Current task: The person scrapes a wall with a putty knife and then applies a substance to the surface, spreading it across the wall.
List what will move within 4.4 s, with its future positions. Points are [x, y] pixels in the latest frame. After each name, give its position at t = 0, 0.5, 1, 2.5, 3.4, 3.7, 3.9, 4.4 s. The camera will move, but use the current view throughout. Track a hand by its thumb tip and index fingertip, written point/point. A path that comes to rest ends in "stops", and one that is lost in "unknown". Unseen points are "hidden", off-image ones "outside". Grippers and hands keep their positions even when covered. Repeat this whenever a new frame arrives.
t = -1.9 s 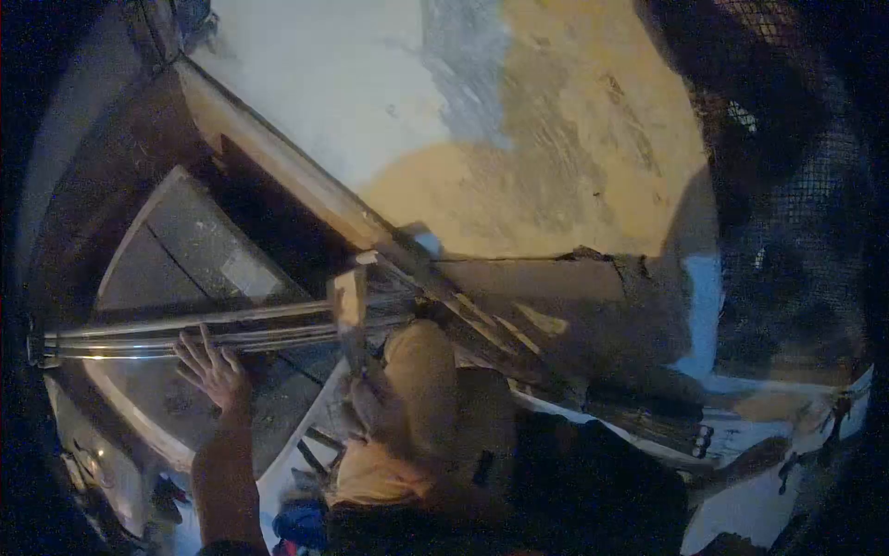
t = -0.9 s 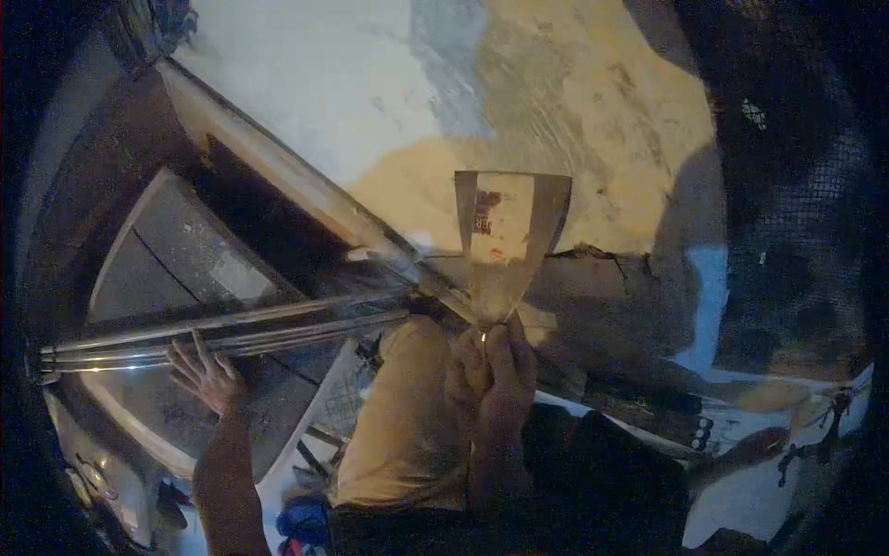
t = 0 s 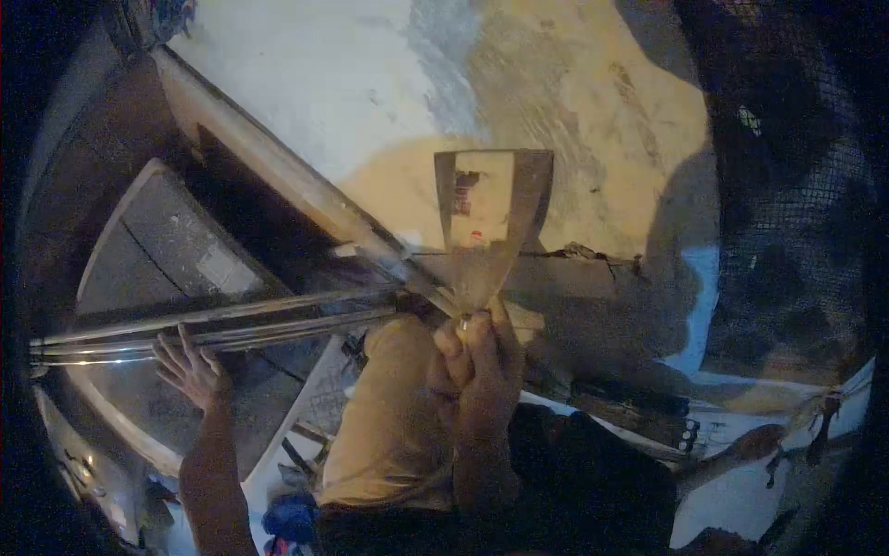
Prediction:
putty knife with yellow handle: [482, 250] [498, 261] [462, 240] [415, 221] [440, 217] [418, 109] [407, 217] [322, 324]
right hand: [483, 334]/[483, 312] [498, 339]/[482, 332] [455, 313]/[441, 294] [399, 273]/[381, 269] [436, 265]/[412, 258] [427, 166]/[401, 210] [387, 288]/[380, 301] [334, 366]/[332, 360]

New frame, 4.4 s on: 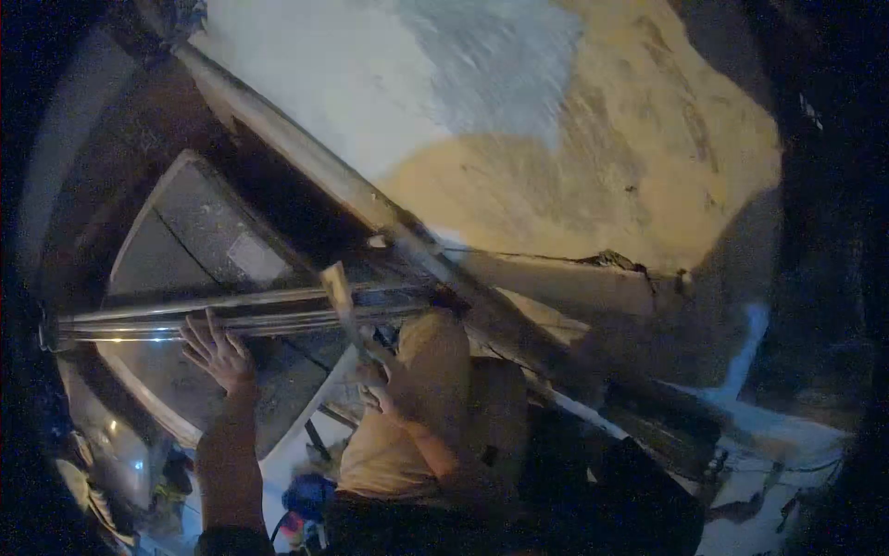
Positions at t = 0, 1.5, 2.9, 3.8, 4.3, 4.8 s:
putty knife with yellow handle: [350, 320] [485, 234] [460, 246] [447, 228] [450, 210] [476, 194]
right hand: [358, 363]/[358, 357] [444, 352]/[438, 309] [437, 298]/[383, 324] [431, 281]/[378, 283] [425, 251]/[386, 264] [437, 263]/[392, 268]

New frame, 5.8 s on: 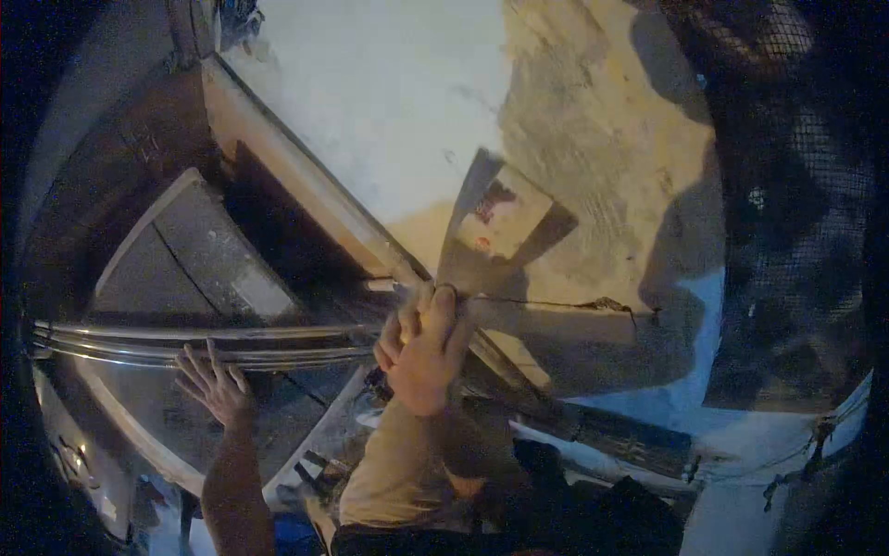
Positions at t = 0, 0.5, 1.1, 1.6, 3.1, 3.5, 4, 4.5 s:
putty knife with yellow handle: [475, 250] [481, 258] [493, 233] [499, 243] [413, 384] [420, 385] [406, 385] [407, 385]
right hand: [452, 295]/[415, 299] [456, 300]/[412, 299] [466, 292]/[427, 304] [475, 298]/[438, 303] [402, 430]/[391, 433] [416, 429]/[399, 427] [410, 428]/[397, 429] [408, 421]/[396, 429]

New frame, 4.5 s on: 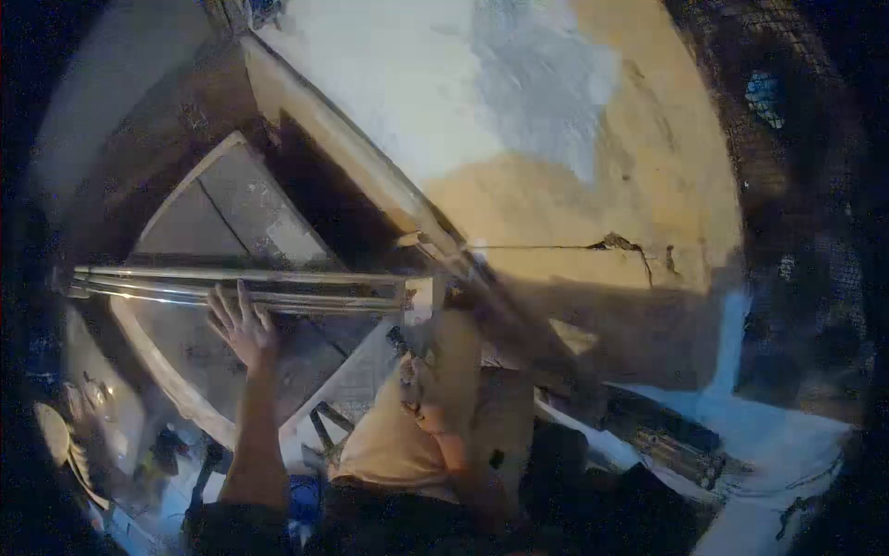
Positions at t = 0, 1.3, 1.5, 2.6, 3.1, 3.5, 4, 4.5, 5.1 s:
putty knife with yellow handle: [420, 327] [520, 244] [527, 252] [521, 247] [511, 235] [521, 231] [507, 233] [509, 234] [518, 235]
right hand: [416, 363]/[404, 370] [509, 285]/[495, 282] [511, 300]/[494, 297] [513, 289]/[480, 299] [514, 290]/[480, 295] [513, 268]/[477, 269] [496, 272]/[465, 293] [488, 262]/[461, 297] [514, 274]/[476, 317]

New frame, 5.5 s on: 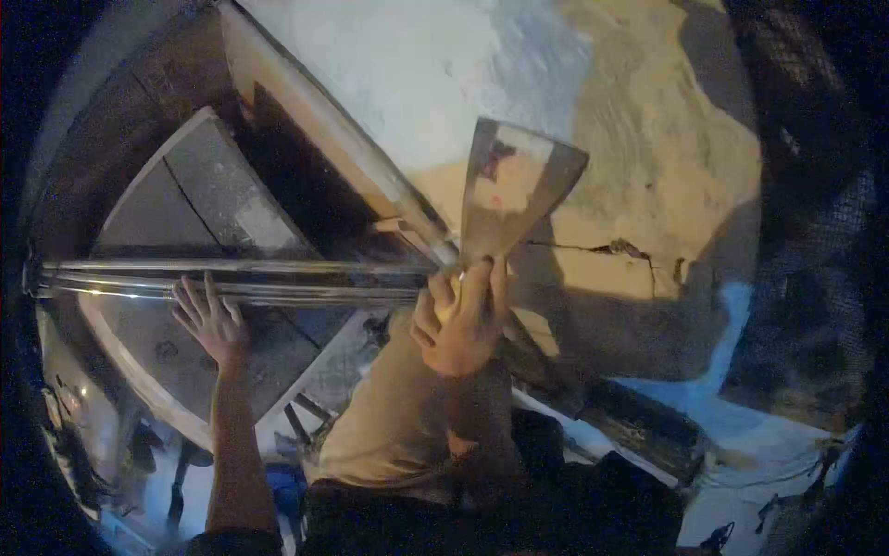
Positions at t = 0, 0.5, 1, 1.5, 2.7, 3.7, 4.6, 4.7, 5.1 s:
putty knife with yellow handle: [495, 217] [501, 220] [493, 221] [487, 221] [472, 174] [476, 209] [482, 197] [473, 170] [471, 173]
right hand: [482, 261]/[427, 271] [497, 274]/[458, 280] [497, 274]/[457, 292] [476, 262]/[437, 288] [466, 223]/[436, 243] [463, 239]/[423, 260] [464, 232]/[438, 233] [462, 213]/[433, 222] [470, 217]/[417, 242]

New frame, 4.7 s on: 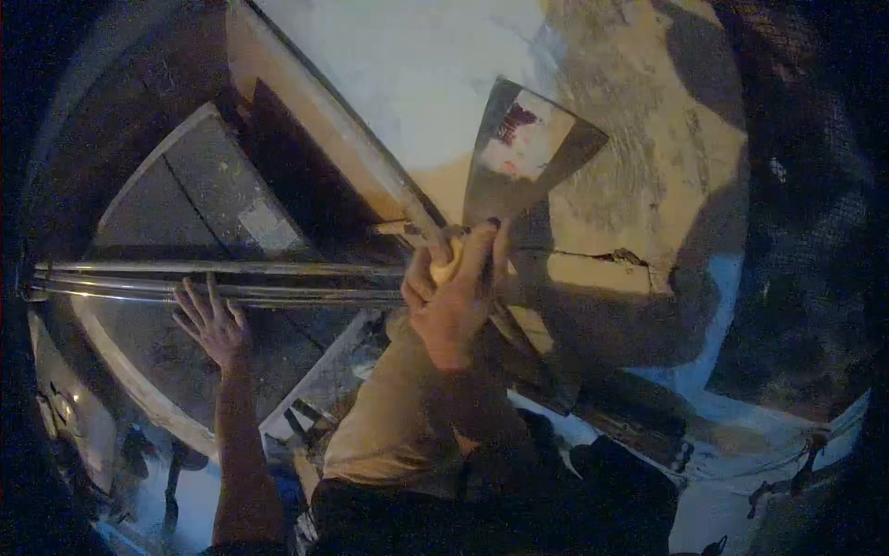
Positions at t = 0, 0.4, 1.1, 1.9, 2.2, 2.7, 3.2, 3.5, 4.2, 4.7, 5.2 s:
putty knife with yellow handle: [500, 179] [498, 183] [486, 182] [481, 145] [501, 161] [511, 179] [512, 165] [522, 142] [499, 174] [498, 159] [492, 146]
right hand: [489, 220]/[460, 227] [495, 223]/[445, 246] [477, 239]/[433, 247] [453, 149]/[446, 158] [484, 167]/[457, 171] [508, 169]/[517, 163] [505, 171]/[475, 175] [503, 133]/[520, 136] [485, 161]/[507, 167] [490, 147]/[512, 153] [494, 137]/[462, 146]

